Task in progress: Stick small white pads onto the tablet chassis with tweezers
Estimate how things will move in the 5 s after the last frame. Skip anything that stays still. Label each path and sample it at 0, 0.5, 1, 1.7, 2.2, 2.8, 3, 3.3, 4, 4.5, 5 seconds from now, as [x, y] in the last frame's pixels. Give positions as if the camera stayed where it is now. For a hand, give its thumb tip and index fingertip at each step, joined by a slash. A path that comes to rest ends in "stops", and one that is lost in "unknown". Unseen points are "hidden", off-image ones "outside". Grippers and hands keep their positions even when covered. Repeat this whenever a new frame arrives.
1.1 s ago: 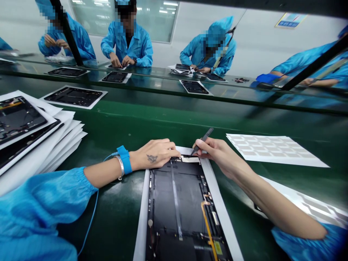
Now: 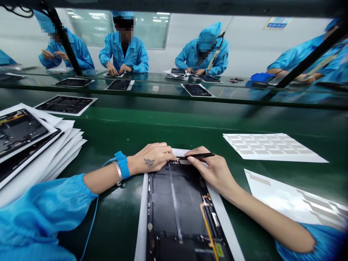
black tweezers: [198, 156] [206, 158] [217, 152] [224, 147] [205, 152] [187, 158] [191, 160] [198, 164] [202, 162] [205, 160] [205, 174]
black tablet chassis on white liner: [182, 212] [182, 212] [182, 212] [182, 212] [182, 212] [182, 212] [182, 212] [182, 212] [182, 212] [177, 209] [185, 188]
left hand: [167, 157]/[175, 160] [168, 158]/[174, 161] [168, 160]/[183, 162] [174, 160]/[194, 161] [164, 159]/[171, 161] [166, 160]/[170, 162] [165, 160]/[171, 162] [165, 158]/[171, 162] [163, 152]/[167, 149] [168, 153]/[171, 147] [164, 125]/[156, 128]
right hand: [188, 156]/[184, 160] [197, 158]/[193, 160] [207, 150]/[204, 155] [216, 145]/[207, 147] [181, 160]/[180, 165] [193, 160]/[188, 164] [191, 171]/[181, 167] [197, 167]/[188, 166] [183, 163]/[177, 165] [200, 160]/[196, 166] [204, 173]/[198, 178]

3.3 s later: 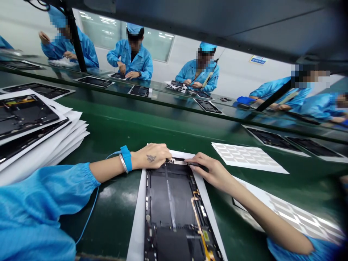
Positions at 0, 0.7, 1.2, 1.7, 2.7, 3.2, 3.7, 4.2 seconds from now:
black tweezers: [192, 164] [196, 162] [200, 160] [199, 171] [194, 170] [203, 163] [200, 167] [201, 168]
black tablet chassis on white liner: [176, 212] [176, 212] [171, 200] [173, 176] [116, 101] stops
left hand: [163, 157]/[167, 161] [161, 151]/[166, 149] [166, 152]/[169, 148] [165, 128]/[156, 129] [173, 148]/[179, 143] stops
right hand: [191, 166]/[184, 165] [179, 162]/[174, 164] [196, 159]/[192, 164] [198, 170]/[194, 173] [188, 170]/[182, 165] [198, 162]/[187, 162] [197, 164]/[191, 176] [190, 169]/[190, 172]

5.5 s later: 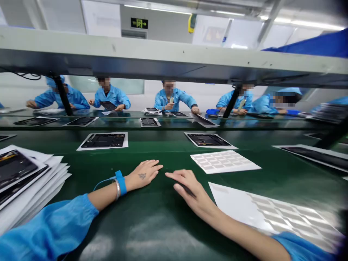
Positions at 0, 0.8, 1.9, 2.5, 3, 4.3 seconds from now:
black tweezers: [186, 188] hidden [288, 185] [239, 177] [233, 174] [175, 169]
black tablet chassis on white liner: [209, 140] hidden [168, 240] stops
left hand: [158, 172]/[163, 167] [157, 173]/[162, 169] [216, 240]/[210, 233] [211, 193]/[223, 194] [211, 193]/[223, 196] [153, 185]/[157, 185]

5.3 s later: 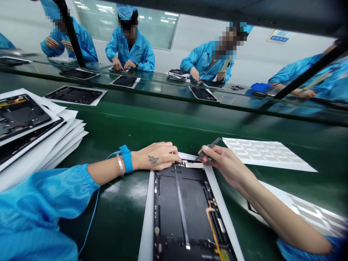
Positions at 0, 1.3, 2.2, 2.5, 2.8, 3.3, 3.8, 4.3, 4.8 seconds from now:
black tweezers: [209, 148] [209, 149] [204, 161] [219, 157] [224, 155] [223, 155] [233, 151] [212, 157] [196, 161]
left hand: [173, 161]/[179, 162] [171, 160]/[182, 163] [170, 161]/[180, 163] [173, 163]/[181, 164] [173, 164]/[187, 165] [175, 164]/[188, 165] [185, 164]/[201, 164] [170, 161]/[178, 163] [171, 164]/[180, 165]
right hand: [201, 146]/[204, 158] [201, 147]/[201, 156] [195, 160]/[191, 163] [207, 156]/[203, 161] [216, 153]/[212, 158] [216, 153]/[211, 159] [222, 150]/[214, 151] [188, 162]/[186, 166] [200, 163]/[199, 168]

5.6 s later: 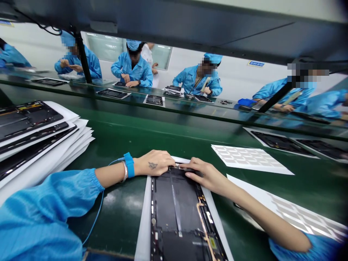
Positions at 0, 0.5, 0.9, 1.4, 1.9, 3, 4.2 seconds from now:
black tweezers: [194, 164] [198, 164] [217, 151] [216, 148] [194, 163] [193, 160] hidden
black tablet chassis on white liner: [181, 215] [181, 215] [176, 197] [156, 115] [128, 110] stops
black tablet chassis on white liner: [280, 143] [280, 143] [280, 143] [280, 143] [280, 143] [280, 143] [241, 129]
left hand: [166, 166]/[173, 168] [169, 160]/[177, 158] [168, 148]/[166, 150] [142, 111]/[139, 105] [183, 165]/[187, 158] [179, 161]/[186, 155] [179, 159]/[187, 155]
right hand: [185, 172]/[178, 168] [190, 162]/[187, 164] [209, 147]/[203, 152] [211, 143]/[206, 150] [191, 162]/[185, 161] [189, 163]/[186, 160] [215, 129]/[218, 125]

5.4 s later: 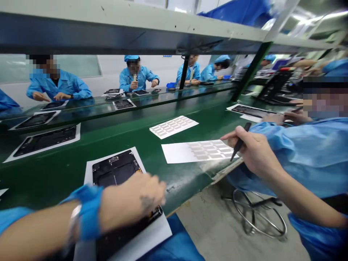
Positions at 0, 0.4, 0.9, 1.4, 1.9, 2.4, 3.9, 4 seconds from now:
black tweezers: [240, 141] [219, 142] [201, 151] [196, 150] [198, 149] [167, 136] [126, 143] [126, 143]
black tablet chassis on white liner: [124, 199] [124, 199] [124, 199] [124, 199] [124, 199] [132, 196] stops
small white pad: hidden hidden hidden [185, 162] [186, 161] [155, 153] [124, 157] [124, 157]
left hand: [162, 199]/[157, 197] [182, 174]/[188, 163] [183, 182]/[191, 171] [184, 181]/[191, 170] [183, 182]/[192, 171] [116, 153]/[119, 153] [110, 163]/[118, 161] [110, 163]/[118, 162]
right hand: [233, 126]/[224, 140] [211, 143]/[206, 144] [194, 150]/[195, 158] [188, 149]/[192, 159] [191, 145]/[194, 154] [159, 137]/[162, 143] [119, 142]/[127, 148] [118, 143]/[127, 148]

